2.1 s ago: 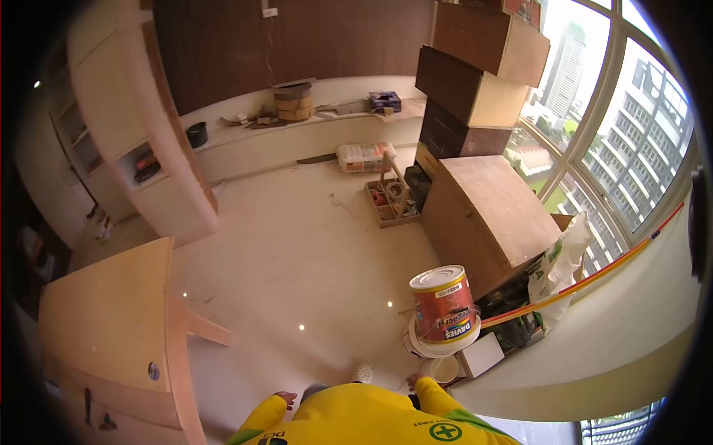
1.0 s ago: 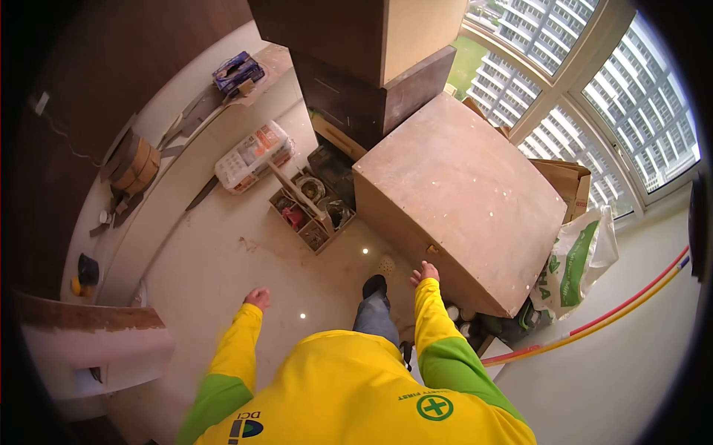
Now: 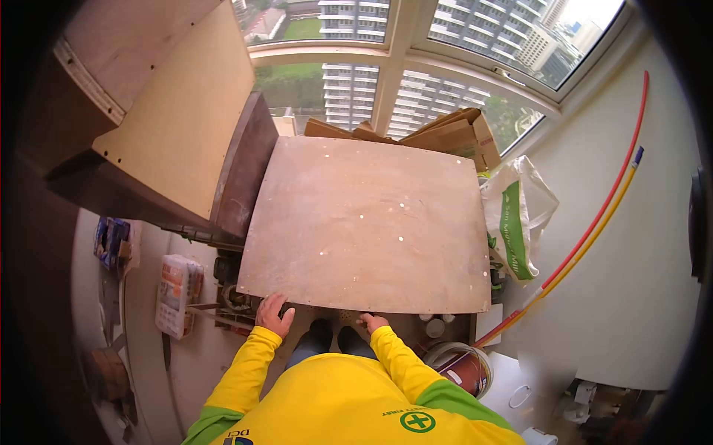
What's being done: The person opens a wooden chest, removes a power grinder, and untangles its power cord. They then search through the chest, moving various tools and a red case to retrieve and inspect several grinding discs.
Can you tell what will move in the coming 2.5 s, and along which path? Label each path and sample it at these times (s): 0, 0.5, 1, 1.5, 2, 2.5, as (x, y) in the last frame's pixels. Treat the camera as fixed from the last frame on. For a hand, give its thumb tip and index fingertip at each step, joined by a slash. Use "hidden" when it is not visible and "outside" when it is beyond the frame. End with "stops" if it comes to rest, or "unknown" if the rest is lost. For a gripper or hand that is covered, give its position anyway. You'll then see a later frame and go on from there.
wooden chest lid: (368, 222) (371, 182) (389, 108) (397, 118) (387, 125) (390, 126)
left hand: (291, 309)/(285, 294) (312, 172)/(305, 154) (333, 42)/(320, 49) (342, 35)/(325, 44) (336, 43)/(319, 48) (333, 40)/(319, 45)
right hand: (361, 310)/(359, 316) (413, 192)/(396, 203) (370, 305)/(371, 305) (383, 331)/(384, 332) (378, 343)/(379, 346) (367, 333)/(370, 335)

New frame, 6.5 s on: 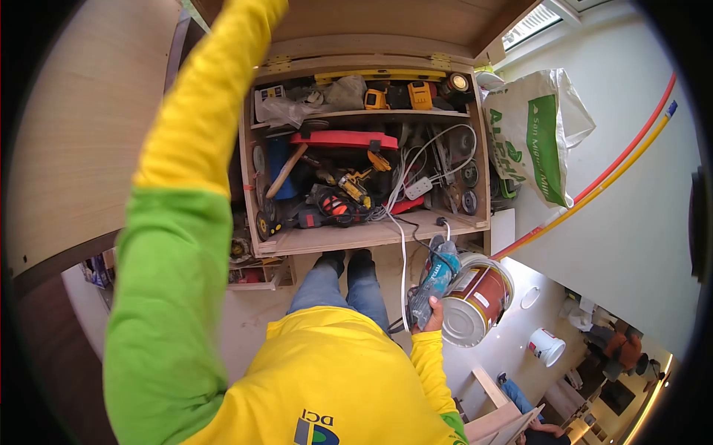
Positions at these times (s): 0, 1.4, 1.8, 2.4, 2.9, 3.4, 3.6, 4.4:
teal angle grinder: hidden (438, 288) (486, 307) (514, 322) (447, 305) (395, 280) (389, 281) (334, 244)

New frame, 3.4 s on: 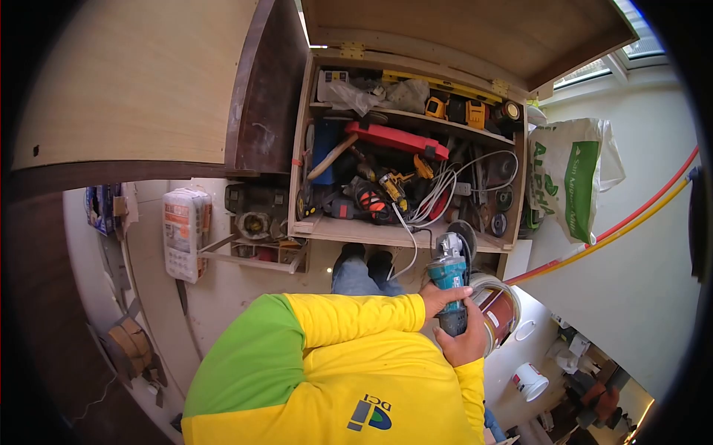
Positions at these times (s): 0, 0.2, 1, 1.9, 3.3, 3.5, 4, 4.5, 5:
teal angle grinder: (450, 278) (443, 279) (392, 235) (372, 237) (356, 233) (353, 230) stops
yellow and black tool battery: (436, 108) (436, 108) (436, 108) (436, 108) (436, 108) (436, 108) (442, 101) (443, 104) (479, 112)
clear plastic bag of hardware: (408, 95) (408, 95) (408, 95) (408, 95) (408, 95) (408, 95) (408, 95) (408, 95) (451, 97)
left hand: (468, 287)/(464, 282) (458, 278)/(453, 276) (401, 231)/(400, 228) (375, 229)/(379, 226) (359, 223)/(360, 223) (354, 220)/(355, 221) (358, 219)/(358, 221) (350, 225)/(350, 228) (353, 222)/(353, 225)
right hand: (441, 328)/(468, 298) (438, 323)/(462, 302) (478, 333)/(470, 339) (455, 329)/(455, 326) (469, 265)/(469, 260) (475, 213)/(475, 209) (430, 104)/(437, 90) (434, 105)/(444, 94) (475, 103)/(480, 96)

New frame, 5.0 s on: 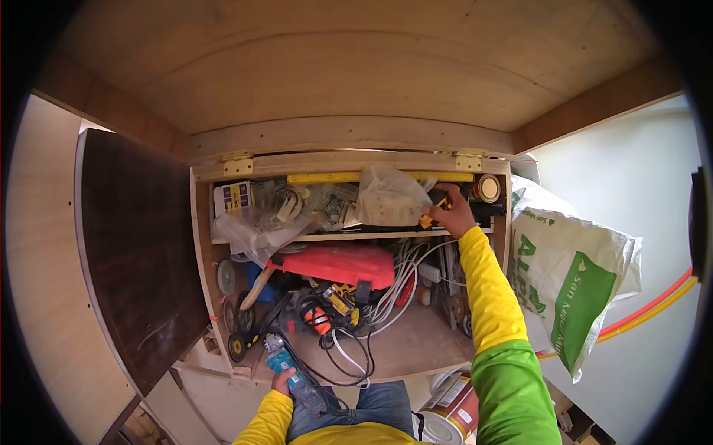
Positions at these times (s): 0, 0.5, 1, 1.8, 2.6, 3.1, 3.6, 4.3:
teal angle grinder: (291, 370) (291, 372) (290, 372) (281, 383) (291, 369) (302, 367) stops
yellow and black tool battery: (436, 210) (438, 207) (432, 209) (361, 211) (350, 212) stops
clear plastic bag of hardware: (391, 197) (429, 169) (436, 172) (325, 209) (317, 207) stops
left hand: (289, 367)/(292, 365) (290, 369)/(292, 365) (290, 370)/(292, 365) (271, 372)/(288, 369) (297, 367)/(293, 360) (312, 365)/(303, 361) stops
right hand: (426, 210)/(436, 186) (465, 191)/(457, 180) (466, 197)/(455, 181) (348, 214)/(356, 184) (430, 339)/(435, 336) (433, 343)/(437, 346) stops

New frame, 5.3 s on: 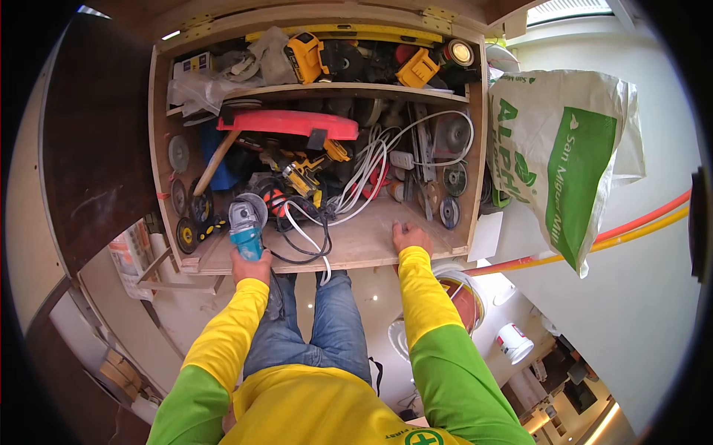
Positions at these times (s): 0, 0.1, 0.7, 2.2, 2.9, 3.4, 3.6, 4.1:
white extension cord: (368, 172) (368, 172) (368, 172) (368, 172) (370, 163) (378, 174) (379, 183) (397, 165)
right hand: (398, 221)/(406, 225) (398, 221)/(406, 225) (395, 222)/(404, 227) (394, 223)/(402, 227) (361, 160)/(378, 156) (362, 193)/(359, 194) (361, 214)/(361, 214) (397, 185)/(403, 180)

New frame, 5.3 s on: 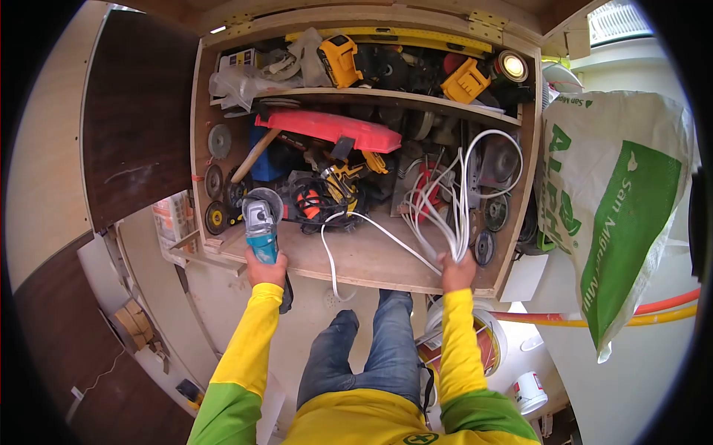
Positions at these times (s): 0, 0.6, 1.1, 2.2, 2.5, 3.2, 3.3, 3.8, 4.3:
white extension cord: (448, 211) (446, 205) (426, 200) (452, 321) (466, 332) (381, 387) (376, 386) (389, 348) (351, 384)
right hand: (447, 250)/(448, 246) (439, 243)/(440, 238) (412, 206)/(415, 203) (472, 365)/(474, 347) (464, 340)/(466, 324) (421, 370)/(425, 356) (427, 381)/(430, 370) (435, 352)/(444, 342) (412, 346)/(425, 324)

